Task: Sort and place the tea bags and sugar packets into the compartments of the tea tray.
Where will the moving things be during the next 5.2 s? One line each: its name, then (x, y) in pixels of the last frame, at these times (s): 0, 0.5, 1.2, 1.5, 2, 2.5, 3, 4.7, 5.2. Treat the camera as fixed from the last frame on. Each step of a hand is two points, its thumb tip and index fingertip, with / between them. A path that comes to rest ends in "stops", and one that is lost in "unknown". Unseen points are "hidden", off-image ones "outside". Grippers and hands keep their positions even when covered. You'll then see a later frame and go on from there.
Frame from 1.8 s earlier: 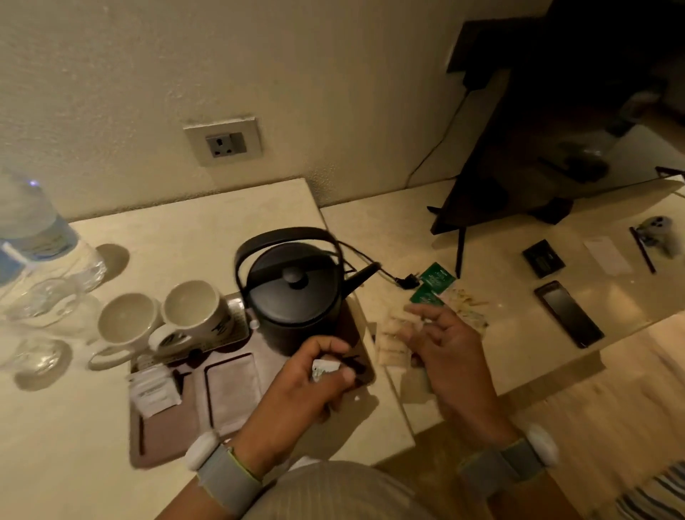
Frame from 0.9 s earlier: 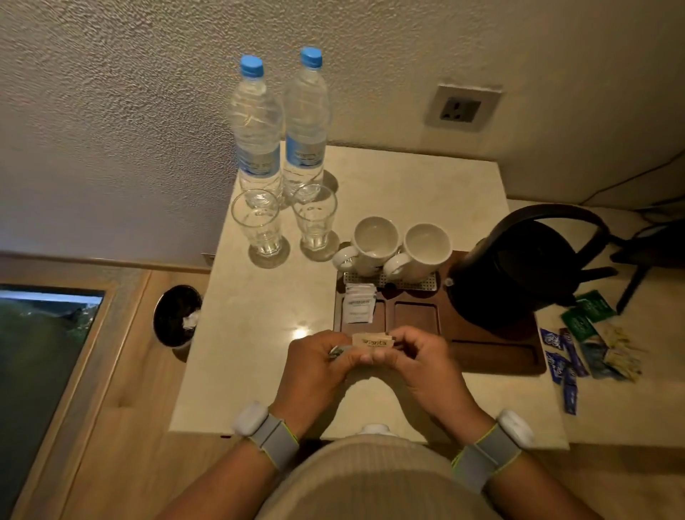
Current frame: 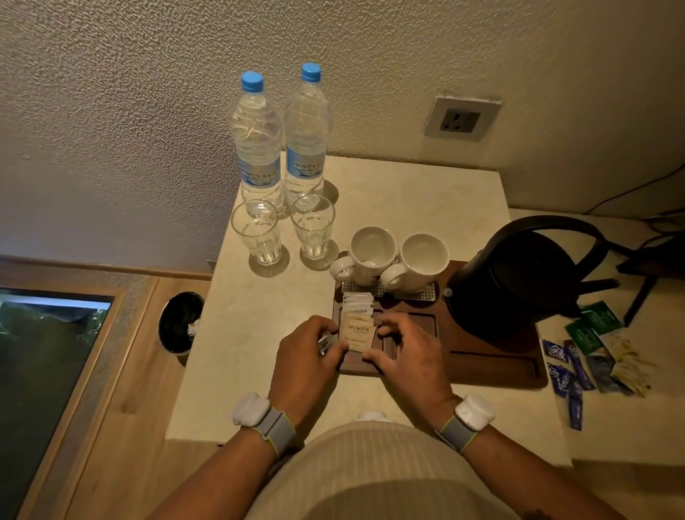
small white and green sachet: (325, 343) (329, 346) (411, 371) (501, 409) hidden hidden hidden hidden hidden
left hand: (346, 340)/(336, 330) (348, 345)/(338, 333) (414, 375)/(421, 375) (506, 398)/(518, 397) (551, 419)/(534, 396) (564, 353)/(556, 342) (557, 354)/(556, 338) unknown
right hand: (365, 354)/(379, 320) (360, 346)/(374, 308) (455, 371)/(451, 368) (555, 395)/(546, 390) (602, 405)/(602, 400) (557, 381)/(562, 357) (553, 368)/(554, 347) unknown

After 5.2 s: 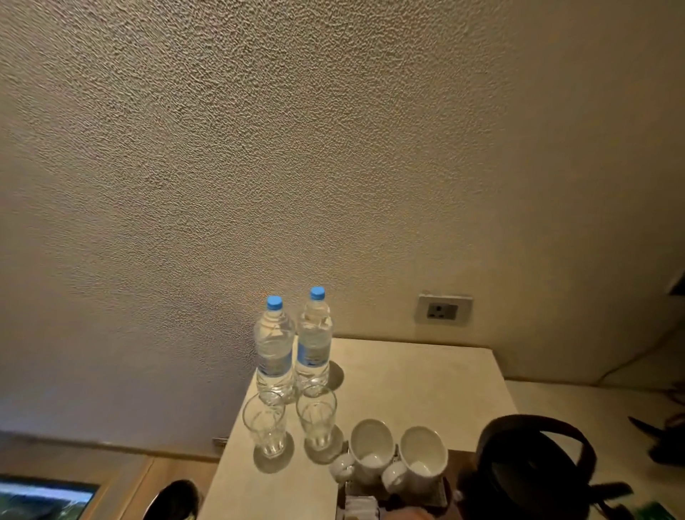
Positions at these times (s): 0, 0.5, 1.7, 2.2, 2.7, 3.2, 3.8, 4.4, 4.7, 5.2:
blue creamer packets: hidden hidden (387, 482) outside outside outside outside outside outside outside

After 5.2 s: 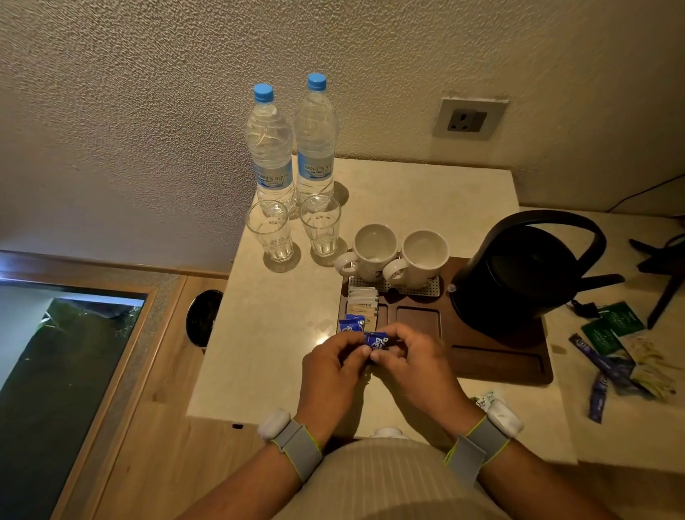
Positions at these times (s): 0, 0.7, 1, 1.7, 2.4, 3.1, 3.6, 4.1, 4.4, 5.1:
blue and brown coffee stick: (598, 398) (598, 398) (598, 398) (598, 398) (632, 401) (643, 386) (663, 396) (404, 372) (347, 337) (349, 326)
blue and brown coffee stick: (594, 357) (594, 357) (594, 357) (594, 357) (594, 357) (599, 360) outside (496, 375) (402, 342) (378, 327)
left hand: (365, 347)/(370, 336) (351, 346)/(342, 327) (349, 341)/(342, 324) (349, 353)/(341, 338) (619, 404)/(630, 395) (622, 393)/(640, 387) (669, 378)/(674, 387) (402, 363)/(406, 353) (349, 343)/(355, 330) (349, 334)/(349, 319)
right hand: (372, 353)/(371, 338) (373, 341)/(377, 309) (374, 345)/(381, 308) (420, 364)/(425, 341) (611, 392)/(624, 382) (612, 371)/(609, 367) outside (482, 362)/(468, 375) (400, 342)/(399, 340) (375, 340)/(379, 314)

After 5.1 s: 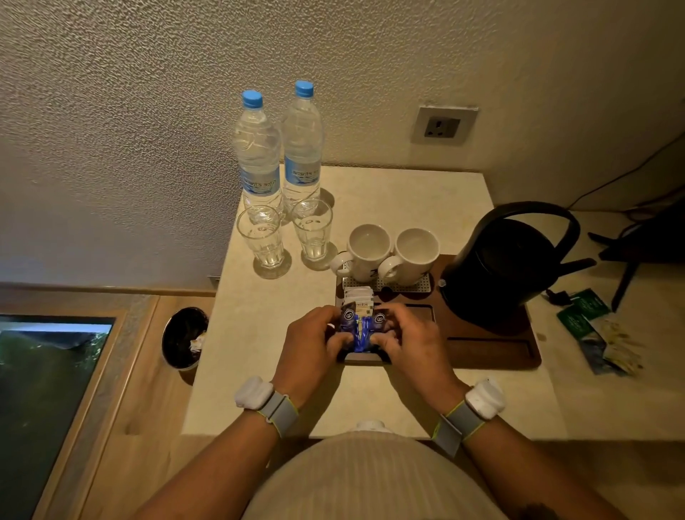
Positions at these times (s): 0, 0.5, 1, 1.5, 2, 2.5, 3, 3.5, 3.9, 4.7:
small white and green sachet: hidden hidden hidden hidden hidden hidden (483, 391) (492, 393) (515, 392) hidden
left hand: (349, 332)/(348, 317) (350, 333)/(347, 312) (348, 339)/(348, 329) (358, 339)/(353, 331) (362, 350)/(342, 336) (373, 347)/(354, 355) (463, 394)/(447, 391) (487, 403)/(478, 377) (536, 410)/(524, 383) (583, 325)/(608, 301)
right hand: (375, 336)/(377, 311) (376, 340)/(382, 306) (377, 338)/(382, 310) (375, 332)/(377, 321) (375, 337)/(376, 316) (419, 336)/(417, 329) (506, 396)/(508, 386) (486, 402)/(499, 381) (538, 388)/(541, 381) (624, 353)/(627, 317)

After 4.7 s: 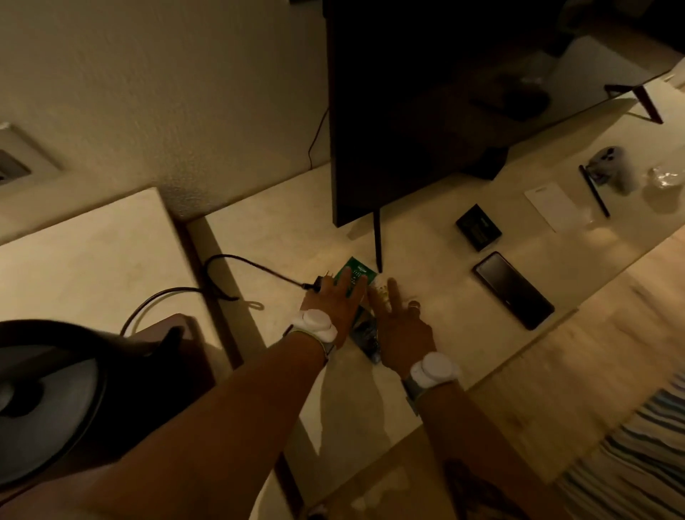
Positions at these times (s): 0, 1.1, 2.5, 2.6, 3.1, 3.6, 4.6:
bunch of green, yellow and blue tea bags: (366, 301) (359, 364) (373, 377) (373, 376) (341, 346) (315, 339) (298, 339)
left hand: (344, 316)/(358, 274) (350, 375)/(342, 335) (371, 377)/(365, 368) (382, 386)/(371, 372) (343, 354)/(333, 339) (323, 346)/(309, 331) (304, 343)/(291, 329)
right hand: (388, 329)/(378, 286) (380, 388)/(375, 358) (384, 368)/(386, 351) (384, 372)/(383, 354) (375, 327)/(383, 315) (369, 381)/(356, 364) (344, 369)/(355, 365)

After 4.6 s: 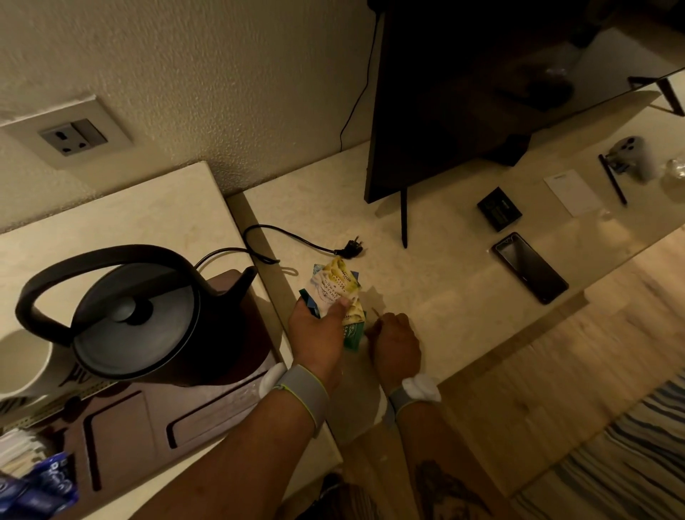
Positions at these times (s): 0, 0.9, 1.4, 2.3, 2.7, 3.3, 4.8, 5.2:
bunch of green, yellow and blue tea bags: (336, 297) (331, 384) (117, 484) outside outside (14, 512) (11, 498) (3, 497)
wooden stirrer sticks: hidden hidden (216, 415) (189, 436) (210, 425) (187, 436) hidden (109, 483)
left hand: (342, 300)/(332, 287) (330, 399)/(330, 365) (116, 502)/(144, 455) outside/(24, 494) outside/(20, 492) outside/(48, 471) outside/(13, 468) outside
right hand: (372, 331)/(381, 329) (371, 351)/(366, 365) (231, 427)/(212, 419) (201, 456)/(195, 415) (184, 501)/(176, 432) (221, 442)/(213, 421) (78, 478)/(35, 424) (107, 423)/(75, 400)

